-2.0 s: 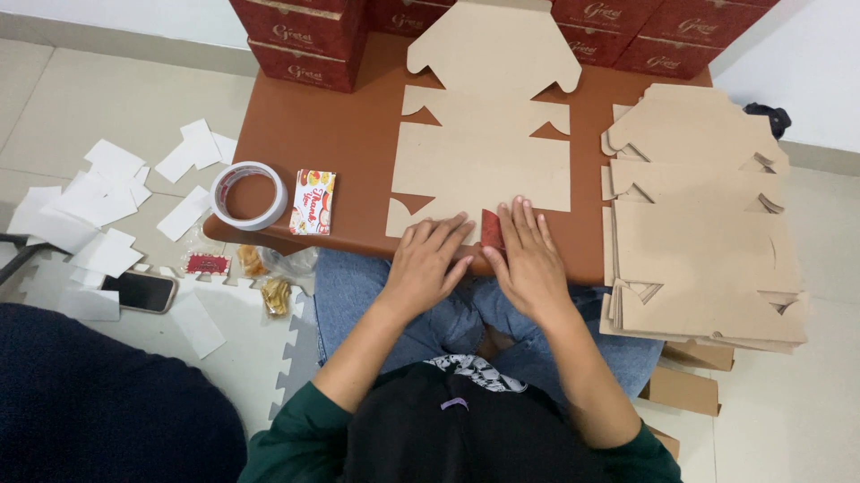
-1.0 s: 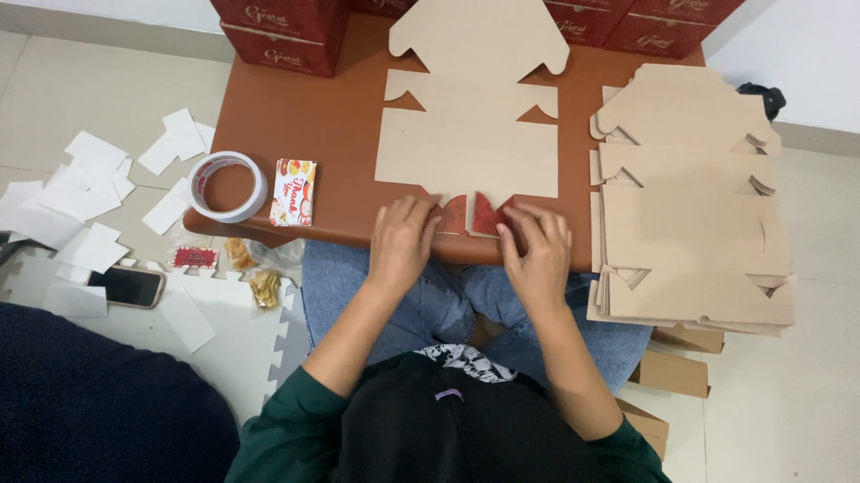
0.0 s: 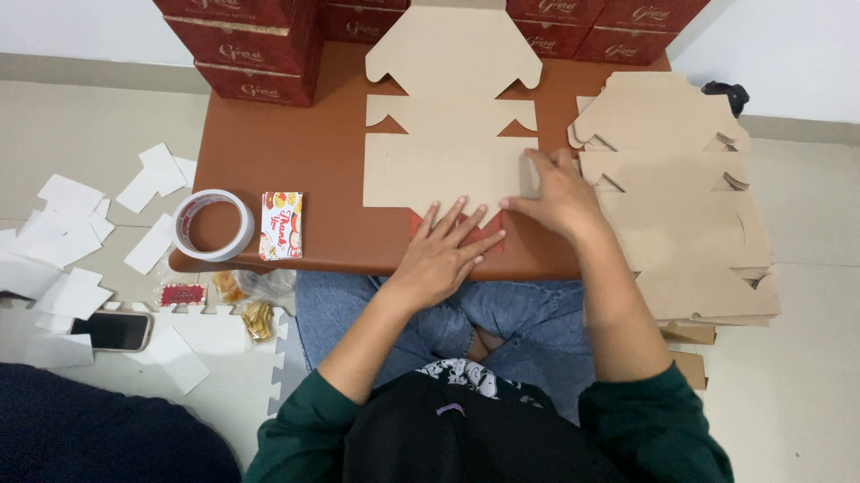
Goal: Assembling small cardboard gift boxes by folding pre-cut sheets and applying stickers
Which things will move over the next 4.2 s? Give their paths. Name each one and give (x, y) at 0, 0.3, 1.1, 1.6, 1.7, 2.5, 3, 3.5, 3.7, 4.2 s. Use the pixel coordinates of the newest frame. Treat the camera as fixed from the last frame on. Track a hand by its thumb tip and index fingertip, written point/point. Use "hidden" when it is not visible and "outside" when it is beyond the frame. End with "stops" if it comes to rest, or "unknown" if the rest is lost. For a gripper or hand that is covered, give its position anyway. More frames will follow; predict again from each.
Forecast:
left hand: (481, 260)/(503, 236) (489, 271)/(501, 237) (491, 271)/(502, 236) (490, 271)/(502, 237) (489, 271)/(503, 237) (489, 272)/(492, 245) (489, 269)/(499, 239) (449, 248)/(456, 215) (404, 194)/(387, 147) (390, 172)/(364, 147)
right hand: (509, 206)/(530, 157) (512, 165)/(535, 143) (526, 127)/(529, 136) (530, 119)/(531, 138) (533, 124)/(530, 140) (491, 222)/(483, 188) (467, 157)/(480, 127) (461, 243)/(465, 196) (454, 248)/(449, 210) (459, 277)/(453, 230)

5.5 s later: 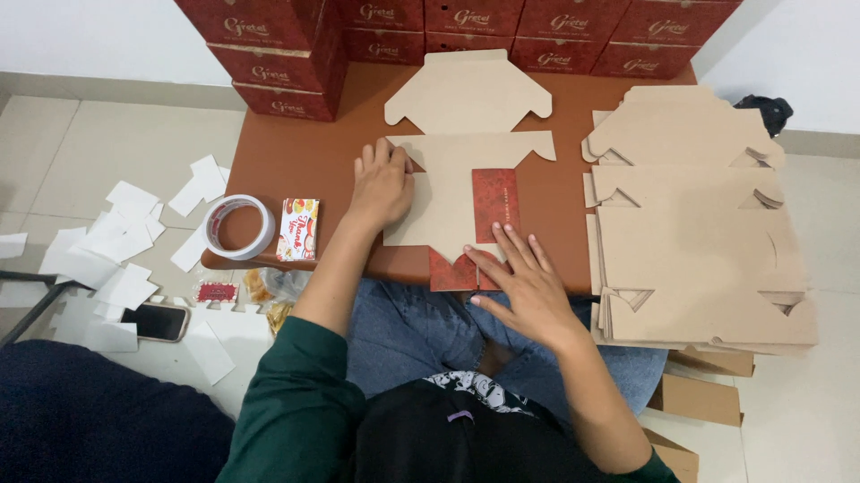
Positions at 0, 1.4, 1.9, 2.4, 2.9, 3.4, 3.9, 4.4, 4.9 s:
red and brown cardboard gift box: (470, 169) (464, 170) (470, 173) (468, 171) (467, 170) (470, 171) (468, 172) (471, 172) (462, 206)
left hand: (404, 176)/(406, 175) (495, 242)/(492, 198) (494, 246)/(498, 207) (494, 247)/(496, 214) (444, 213)/(447, 192) (390, 139)/(391, 130) (411, 129)/(406, 109) (454, 171)/(444, 143) (455, 189)/(445, 157)
right hand: (474, 300)/(469, 254) (504, 259)/(490, 239) (531, 154)/(553, 142) (478, 155)/(501, 134) (454, 191)/(483, 154) (450, 194)/(484, 153) (450, 195)/(484, 156) (451, 198)/(482, 156) (464, 215)/(478, 187)

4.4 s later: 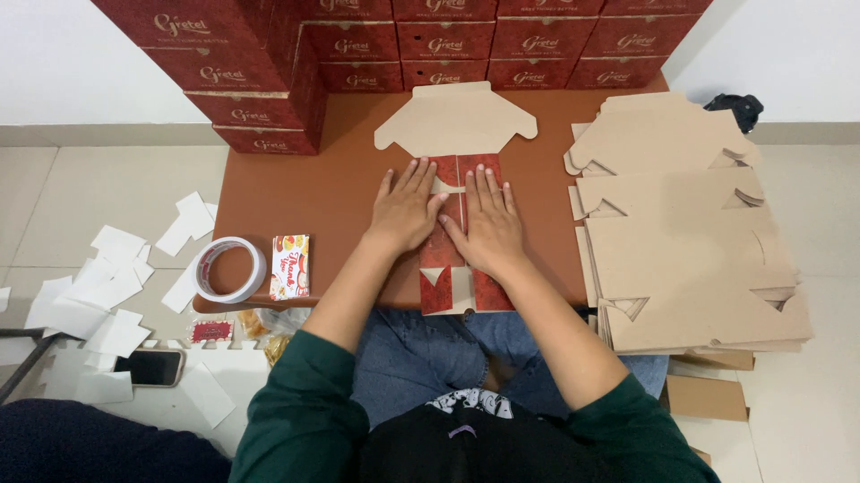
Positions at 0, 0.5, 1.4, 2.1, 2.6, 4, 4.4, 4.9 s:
red and brown cardboard gift box: (461, 193) (455, 227) (460, 231) (453, 225) (451, 228) (460, 213) (463, 211) (450, 203)
left hand: (444, 194)/(432, 166) (447, 212)/(434, 181) (445, 221)/(435, 187) (410, 163)/(379, 146) (435, 175)/(419, 147) (382, 186)/(341, 174) (363, 196)/(337, 177) (483, 229)/(487, 215)
right hand: (444, 220)/(470, 177) (457, 237)/(469, 208) (460, 181)/(476, 155) (450, 150)/(472, 118) (451, 149)/(471, 119) (562, 314)/(578, 272) (576, 273)/(577, 269) (558, 261)/(556, 258)

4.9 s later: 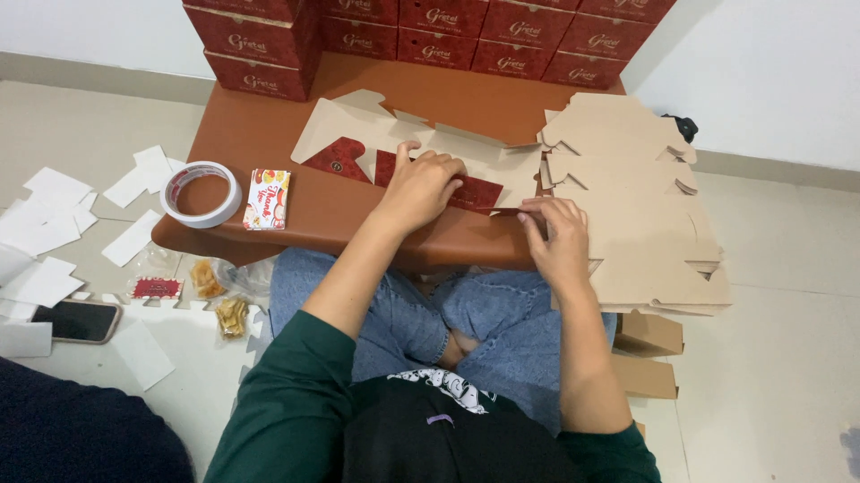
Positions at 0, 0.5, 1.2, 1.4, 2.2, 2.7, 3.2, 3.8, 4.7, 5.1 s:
red and brown cardboard gift box: (430, 154) (428, 145) (466, 155) (476, 155) (426, 178) (423, 176) (437, 171) (436, 173) (431, 144) (444, 156)
left hand: (458, 184)/(463, 172) (464, 179)/(468, 180) (484, 208)/(487, 206) (472, 199)/(474, 200) (425, 263)/(422, 262) (417, 248)/(411, 253) (420, 233)/(423, 218) (414, 227)/(415, 222) (449, 222)/(455, 185) (384, 182)/(418, 169)
right hand: (523, 215)/(522, 211) (505, 198)/(508, 193) (571, 180)/(567, 154) (580, 185)/(582, 176) (489, 239)/(468, 232) (452, 222)/(450, 221) (465, 214)/(442, 202) (492, 201)/(491, 199) (481, 202)/(460, 188) (485, 215)/(474, 211)

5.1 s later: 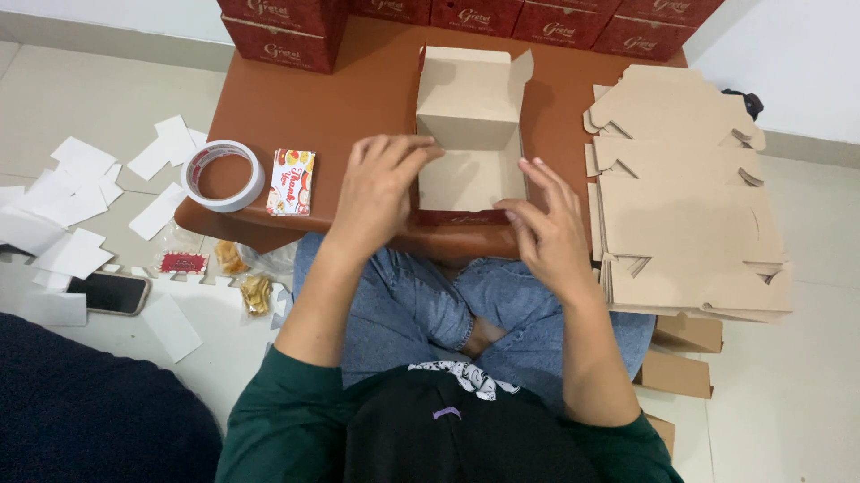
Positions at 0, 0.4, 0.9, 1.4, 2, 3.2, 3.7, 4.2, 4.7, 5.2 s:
red and brown cardboard gift box: (469, 145) (474, 144) (471, 143) (464, 139) (464, 142) (471, 145) (499, 138) (485, 137) stops
colorful Thank You sticker: (290, 182) (290, 182) (290, 182) (290, 182) (290, 182) (290, 182) (290, 182) (290, 182) (273, 178) (277, 170)
left hand: (404, 172)/(440, 158) (426, 161)/(438, 166) (425, 154)/(432, 144) (384, 151)/(393, 148) (416, 159)/(415, 156) (431, 184)/(459, 159) (457, 193)/(458, 181) (313, 214)/(303, 193) (282, 225)/(281, 209) (266, 205)/(246, 174)
right hand: (512, 210)/(499, 205) (464, 221)/(468, 195) (483, 206)/(472, 197) (483, 205)/(473, 193) (480, 206)/(470, 193) (527, 201)/(512, 179) (545, 196)/(542, 195) (372, 208)/(366, 194) (287, 184)/(286, 147) (286, 172)/(294, 171)

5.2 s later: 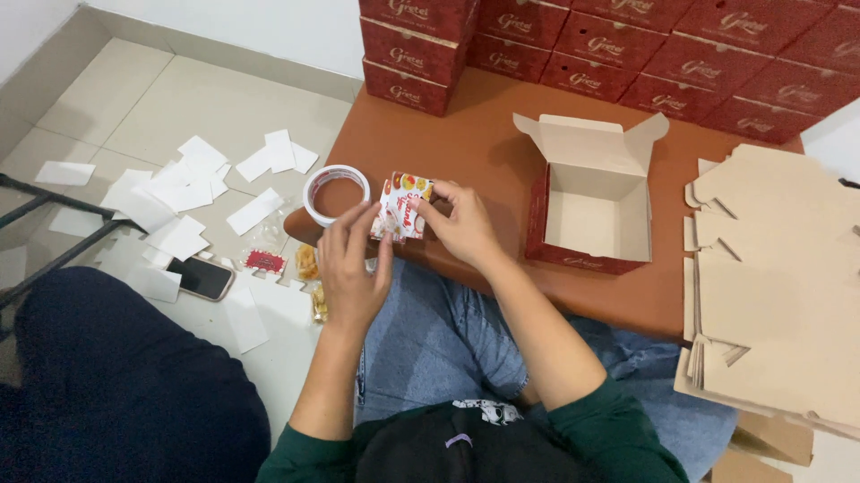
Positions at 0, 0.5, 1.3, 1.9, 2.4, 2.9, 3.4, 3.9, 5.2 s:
red and brown cardboard gift box: (593, 201) (593, 201) (593, 201) (593, 201) (593, 201) (593, 201) (597, 197) (632, 194) (630, 229)
colorful Thank You sticker: (406, 205) (551, 228) (597, 201) (590, 218) (593, 215) (583, 225) stops
colorful Thank You sticker: hidden hidden (580, 221) (426, 212) stops
left hand: (392, 236)/(383, 206) (525, 234)/(515, 228) (561, 185)/(559, 180) (419, 199)/(412, 181) (562, 192)/(561, 188) (563, 194)/(566, 195) (535, 112)/(512, 118) (582, 182)/(584, 153) (556, 222)/(587, 180)
right hand: (409, 206)/(416, 207) (584, 245)/(578, 236) (641, 212)/(636, 189) (625, 219)/(615, 207) (626, 211)/(623, 206) (597, 194)/(604, 206) (664, 132)/(674, 125) (666, 211)/(710, 169) (659, 250)/(692, 214)

